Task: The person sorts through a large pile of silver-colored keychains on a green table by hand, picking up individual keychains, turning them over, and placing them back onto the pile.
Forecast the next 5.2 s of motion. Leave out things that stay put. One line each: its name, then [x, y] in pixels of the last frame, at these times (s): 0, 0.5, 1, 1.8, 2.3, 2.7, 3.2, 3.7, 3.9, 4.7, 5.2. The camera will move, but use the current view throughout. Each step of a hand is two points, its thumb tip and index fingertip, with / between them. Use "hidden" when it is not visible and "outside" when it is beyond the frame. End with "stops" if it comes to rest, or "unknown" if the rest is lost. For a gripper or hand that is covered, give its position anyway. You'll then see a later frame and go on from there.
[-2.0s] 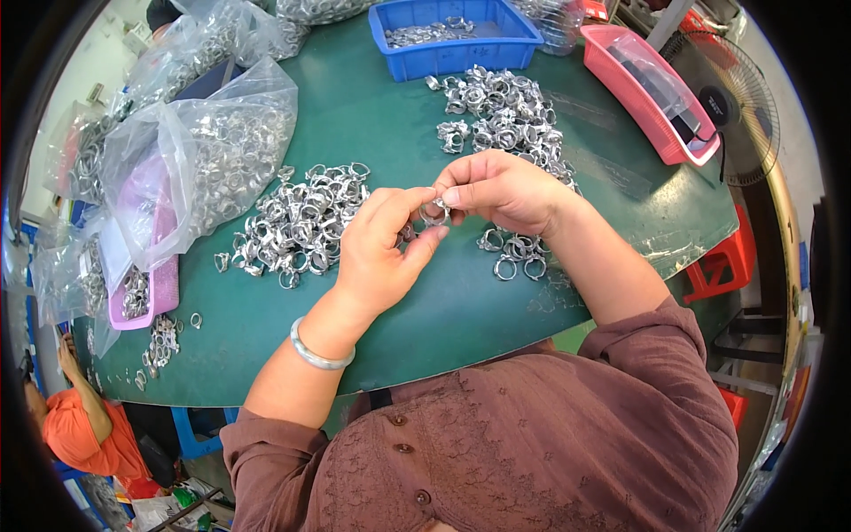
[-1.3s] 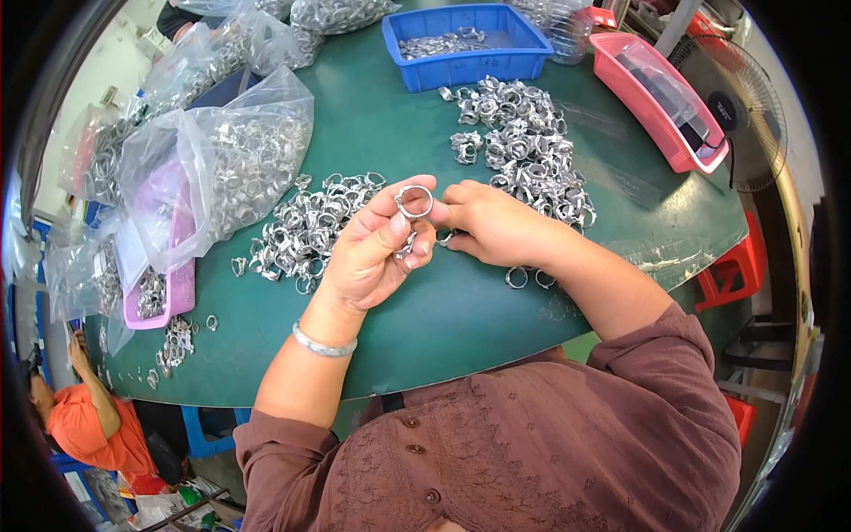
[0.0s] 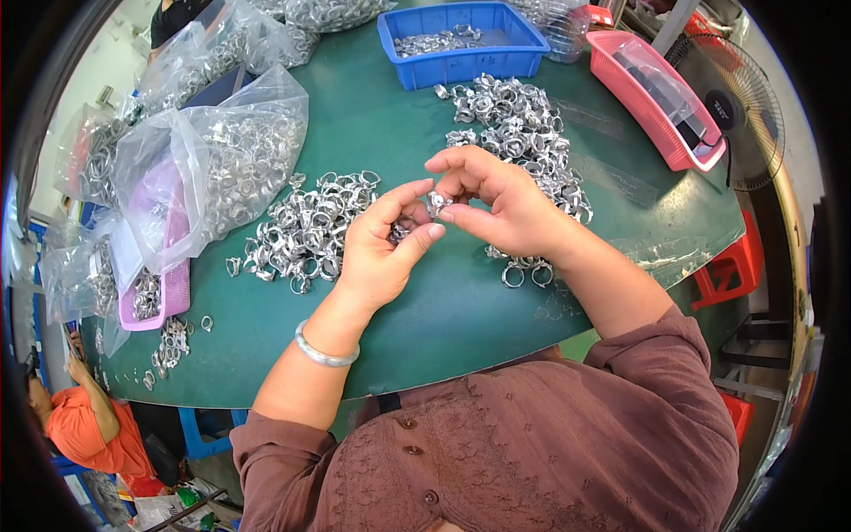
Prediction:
bunch of silver keychain rings: [400, 230] [395, 236] [373, 224] hidden hidden hidden hidden hidden hidden hidden hidden
silver keychain ring: [436, 203] [398, 194] hidden hidden hidden hidden hidden hidden hidden hidden hidden
silver keychain ring: hidden hidden hidden [420, 166] [423, 178] [420, 202] [418, 200] [421, 198] [398, 188] [395, 220] [399, 227]
left hand: [439, 231]/[436, 187] [380, 198]/[416, 180] [370, 188]/[380, 167] [400, 222]/[396, 201] [424, 216]/[412, 174] [423, 218]/[408, 177] [420, 217]/[415, 180] [414, 215]/[410, 178] [405, 205]/[395, 167] [421, 214]/[420, 192] [427, 217]/[432, 206]
right hand: [449, 213]/[429, 171] [481, 152]/[471, 140] [468, 165]/[454, 130] [445, 187]/[427, 164] [437, 188]/[428, 179] [437, 206]/[422, 206] [451, 191]/[438, 181] [476, 205]/[464, 177] [476, 197]/[469, 176] [471, 193]/[469, 180] [479, 182]/[481, 173]

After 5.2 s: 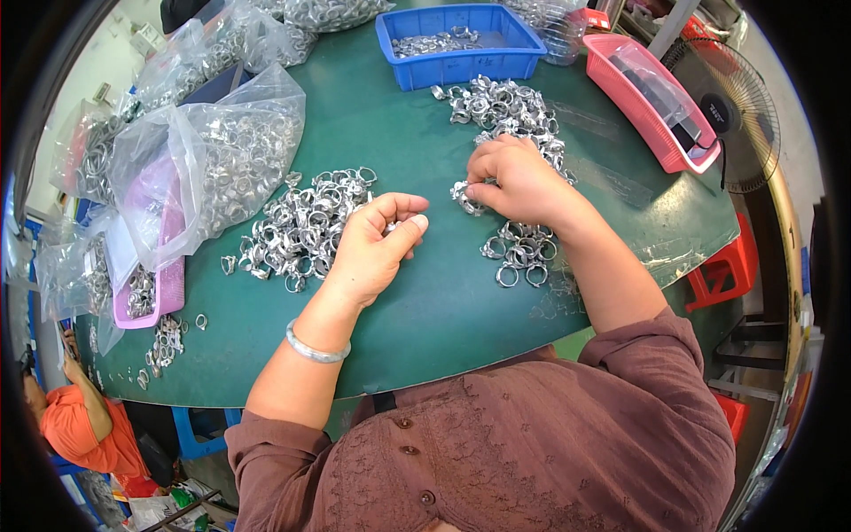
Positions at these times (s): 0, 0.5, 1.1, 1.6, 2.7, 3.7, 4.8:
silver keychain ring: [460, 192] [442, 184] [426, 202] [424, 204] [393, 203] hidden hidden
silver keychain ring: hidden hidden hidden hidden [478, 211] [425, 204] [426, 206]
left hand: [422, 217]/[427, 206] [426, 218]/[429, 208] [428, 223]/[423, 200] [428, 223]/[420, 191] [375, 191]/[409, 176] [431, 223]/[423, 203] [429, 223]/[422, 197]
right hand: [473, 182]/[475, 173] [457, 194]/[459, 184] [445, 216]/[437, 190] [443, 215]/[430, 174] [485, 216]/[474, 200] [450, 217]/[436, 197] [445, 212]/[442, 200]

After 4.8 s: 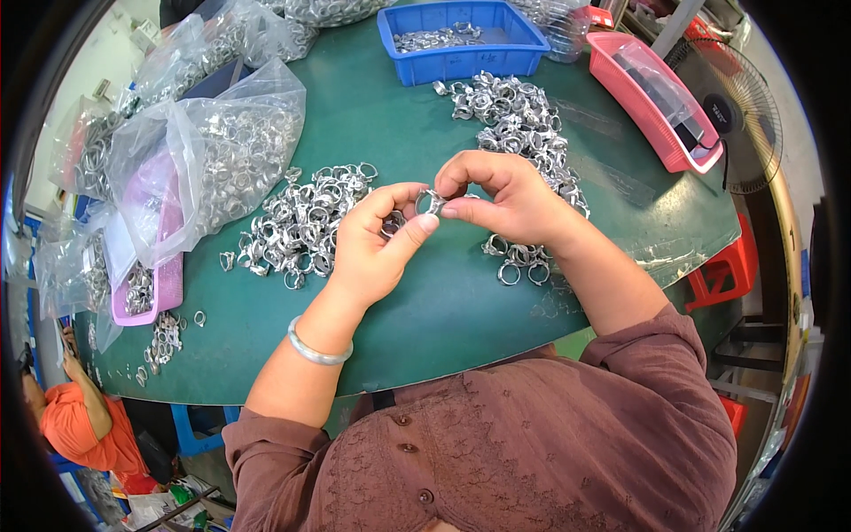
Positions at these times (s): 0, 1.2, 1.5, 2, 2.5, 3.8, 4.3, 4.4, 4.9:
silver keychain ring: hidden [451, 196] [442, 207] [433, 206] [419, 200] hidden hidden hidden hidden
silver keychain ring: hidden hidden hidden hidden hidden [450, 196] [442, 200] [439, 200] [423, 200]
left hand: [432, 220]/[425, 194] [408, 196]/[422, 193] [429, 207]/[431, 205] [418, 203]/[430, 212] [404, 194]/[434, 204] [433, 212]/[435, 212] [433, 213]/[431, 211] [437, 216]/[426, 198] [428, 211]/[420, 187]
right hand: [448, 208]/[446, 196] [464, 209]/[444, 177] [459, 222]/[438, 194] [455, 210]/[430, 190] [462, 202]/[436, 171] [455, 196]/[451, 185] [453, 189]/[436, 185] [453, 189]/[436, 185] [454, 185]/[437, 167]

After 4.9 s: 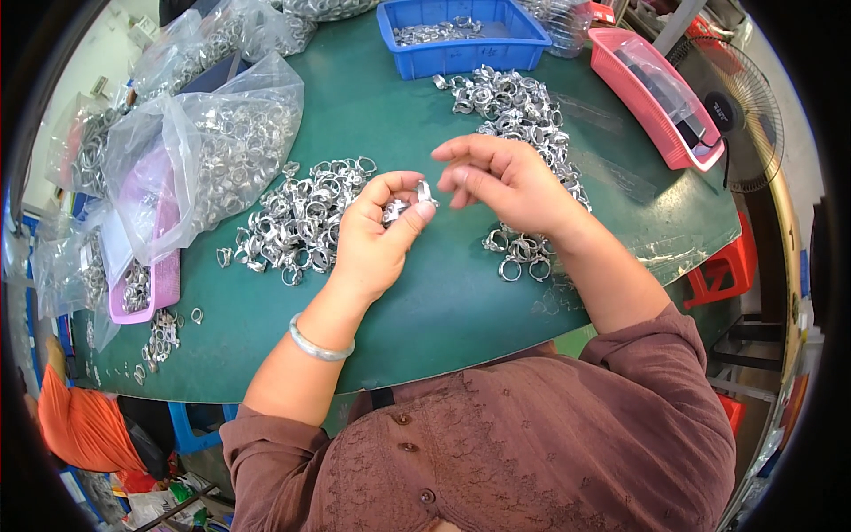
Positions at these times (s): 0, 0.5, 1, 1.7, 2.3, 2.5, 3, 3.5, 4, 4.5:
silver keychain ring: hidden [485, 177] [474, 167] [436, 197] [439, 196] [430, 196] [428, 199] [423, 182] [394, 175] [384, 191]
left hand: [429, 205]/[421, 181] [416, 211]/[427, 174] [411, 211]/[423, 173] [425, 198]/[427, 202] [438, 218]/[430, 205] [437, 211]/[419, 188] [444, 219]/[417, 178] [425, 201]/[423, 184] [368, 172]/[417, 176] [357, 177]/[404, 168]
right hand: [455, 180]/[438, 161] [499, 197]/[483, 173] [485, 174]/[483, 169] [456, 212]/[431, 171] [453, 193]/[447, 186] [451, 198]/[446, 193] [453, 200]/[449, 195] [459, 181]/[455, 170] [493, 191]/[492, 173] [462, 198]/[448, 160]

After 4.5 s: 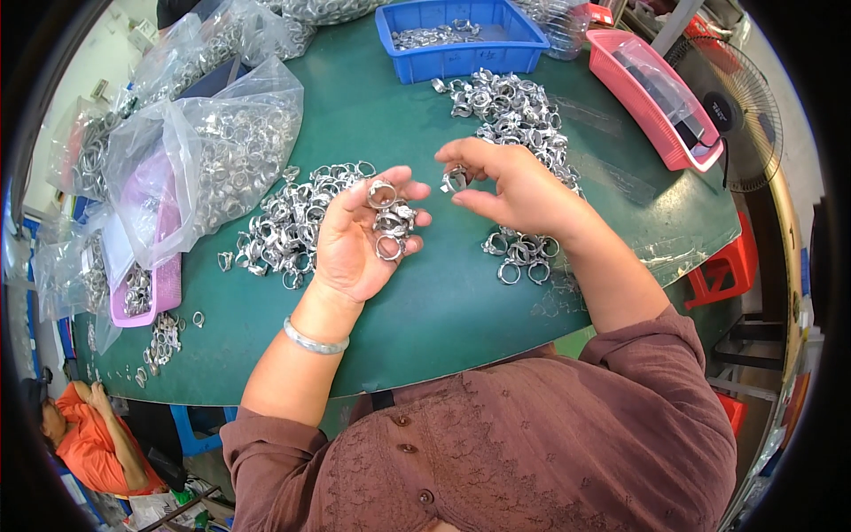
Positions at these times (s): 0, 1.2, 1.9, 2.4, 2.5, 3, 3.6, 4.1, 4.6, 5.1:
silver keychain ring: [455, 178] [424, 199] [402, 183] hidden hidden hidden hidden hidden hidden hidden
silver keychain ring: hidden hidden hidden hidden hidden hidden [463, 184] [440, 188] [426, 186] [430, 191]
left hand: [355, 182]/[402, 172] [435, 216]/[416, 193] [380, 181]/[425, 184] [351, 170]/[365, 167] [337, 170]/[330, 158] [335, 192]/[328, 165] [458, 221]/[450, 194] [449, 215]/[428, 176] [422, 199]/[419, 169] [426, 207]/[420, 168]
right hand: [460, 202]/[445, 164] [449, 206]/[446, 196] [486, 154]/[481, 135] [484, 189]/[467, 169] [475, 207]/[453, 190] [468, 209]/[457, 178] [474, 183]/[470, 174] [452, 175]/[443, 184] [454, 177]/[447, 168] [480, 218]/[465, 199]

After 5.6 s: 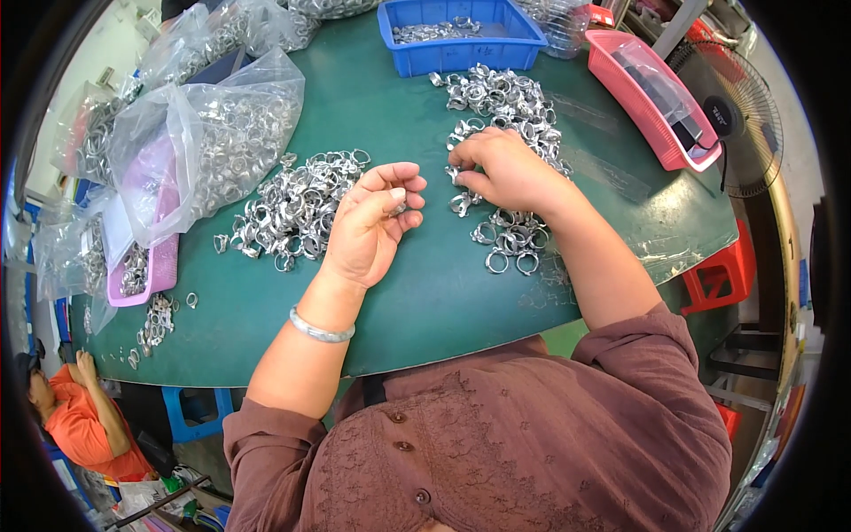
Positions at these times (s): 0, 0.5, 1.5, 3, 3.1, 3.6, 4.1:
silver keychain ring: [453, 173] [451, 174] [421, 179] hidden hidden hidden hidden
silver keychain ring: hidden hidden hidden [443, 177] [439, 184] [437, 187] [432, 194]
left hand: [398, 191]/[410, 166] [428, 199]/[423, 178] [413, 193]/[420, 159] [414, 183]/[424, 194] [420, 185]/[427, 197] [419, 190]/[435, 197] [414, 182]/[438, 197]
right hand: [467, 177]/[459, 163] [457, 172]/[461, 169] [440, 178]/[427, 175] [451, 195]/[446, 171] [445, 201]/[437, 169] [443, 201]/[429, 166] [440, 203]/[400, 161]

